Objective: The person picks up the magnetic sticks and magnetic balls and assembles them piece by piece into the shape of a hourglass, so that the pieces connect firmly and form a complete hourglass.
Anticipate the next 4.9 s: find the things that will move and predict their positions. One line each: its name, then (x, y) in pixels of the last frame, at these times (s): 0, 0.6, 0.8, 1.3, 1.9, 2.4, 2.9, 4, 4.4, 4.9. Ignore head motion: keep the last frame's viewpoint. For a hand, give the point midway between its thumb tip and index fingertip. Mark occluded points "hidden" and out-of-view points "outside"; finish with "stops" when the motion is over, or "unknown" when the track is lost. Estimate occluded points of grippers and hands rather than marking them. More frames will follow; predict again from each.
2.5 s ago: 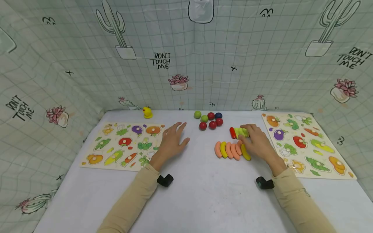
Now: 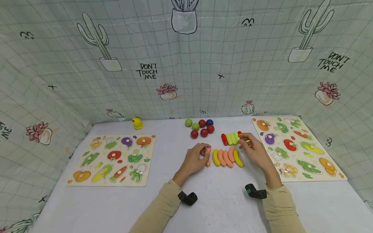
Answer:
pink curved magnetic stick: (207, 157) (205, 157) (205, 157) (200, 158) (194, 157) (187, 159) (185, 161) (185, 164) stops
left hand: (211, 150) (209, 149) (208, 149) (204, 150) (197, 149) (189, 150) (188, 153) stops
right hand: (239, 138) (238, 140) (238, 140) (236, 141) (235, 142) (229, 142) (223, 141) (203, 137) (196, 133) (193, 133)

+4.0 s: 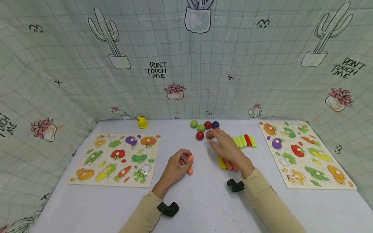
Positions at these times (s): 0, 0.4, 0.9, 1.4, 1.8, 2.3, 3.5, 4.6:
red magnetic ball: (200, 136) (200, 136) (199, 136) (199, 136) (199, 136) (199, 136) (201, 141) (198, 151)
right hand: (209, 139) (202, 135) (198, 135) (199, 136) (198, 136) (198, 137) (201, 140) (200, 150)

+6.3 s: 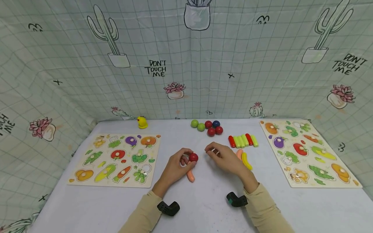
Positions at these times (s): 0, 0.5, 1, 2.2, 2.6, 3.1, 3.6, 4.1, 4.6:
yellow curved magnetic stick: (223, 163) (223, 163) (222, 161) (215, 158) (213, 156) (211, 155) (210, 155) (207, 153) (204, 154)
right hand: (207, 152) (215, 149) (219, 152) (216, 155) (215, 154) (213, 155) (212, 155) (210, 153) (207, 154)

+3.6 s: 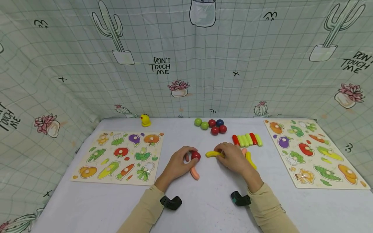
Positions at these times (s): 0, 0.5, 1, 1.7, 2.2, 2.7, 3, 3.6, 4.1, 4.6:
pink curved magnetic stick: (194, 172) (195, 173) (197, 174) (198, 177) (197, 181) stops
red magnetic ball: (196, 156) (195, 157) (195, 157) (192, 161) stops
yellow curved magnetic stick: (213, 153) (211, 152) (208, 153) (203, 157) (199, 157) stops
right hand: (216, 154) (213, 152) (210, 153) (205, 155) (203, 157) (202, 158) (202, 158) (202, 158) (202, 158) (204, 152)

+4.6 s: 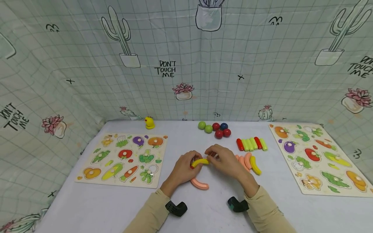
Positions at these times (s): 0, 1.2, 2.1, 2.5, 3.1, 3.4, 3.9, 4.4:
red magnetic ball: (219, 134) (219, 134) (218, 135) (218, 136) (218, 137) (219, 140) (219, 144) (219, 148)
right hand: (208, 155) (217, 137) (217, 135) (215, 136) (216, 136) (218, 139) (218, 143) (217, 147)

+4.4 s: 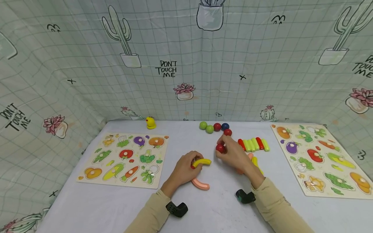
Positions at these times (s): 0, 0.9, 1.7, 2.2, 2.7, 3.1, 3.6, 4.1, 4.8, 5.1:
red magnetic ball: (220, 149) (218, 158) (218, 161) (216, 163) (214, 163) (214, 164) (213, 163) (213, 164) (210, 160) (209, 159)
right hand: (218, 148) (215, 159) (215, 162) (215, 162) (213, 163) (212, 163) (213, 163) (213, 163) (227, 159) (234, 160)

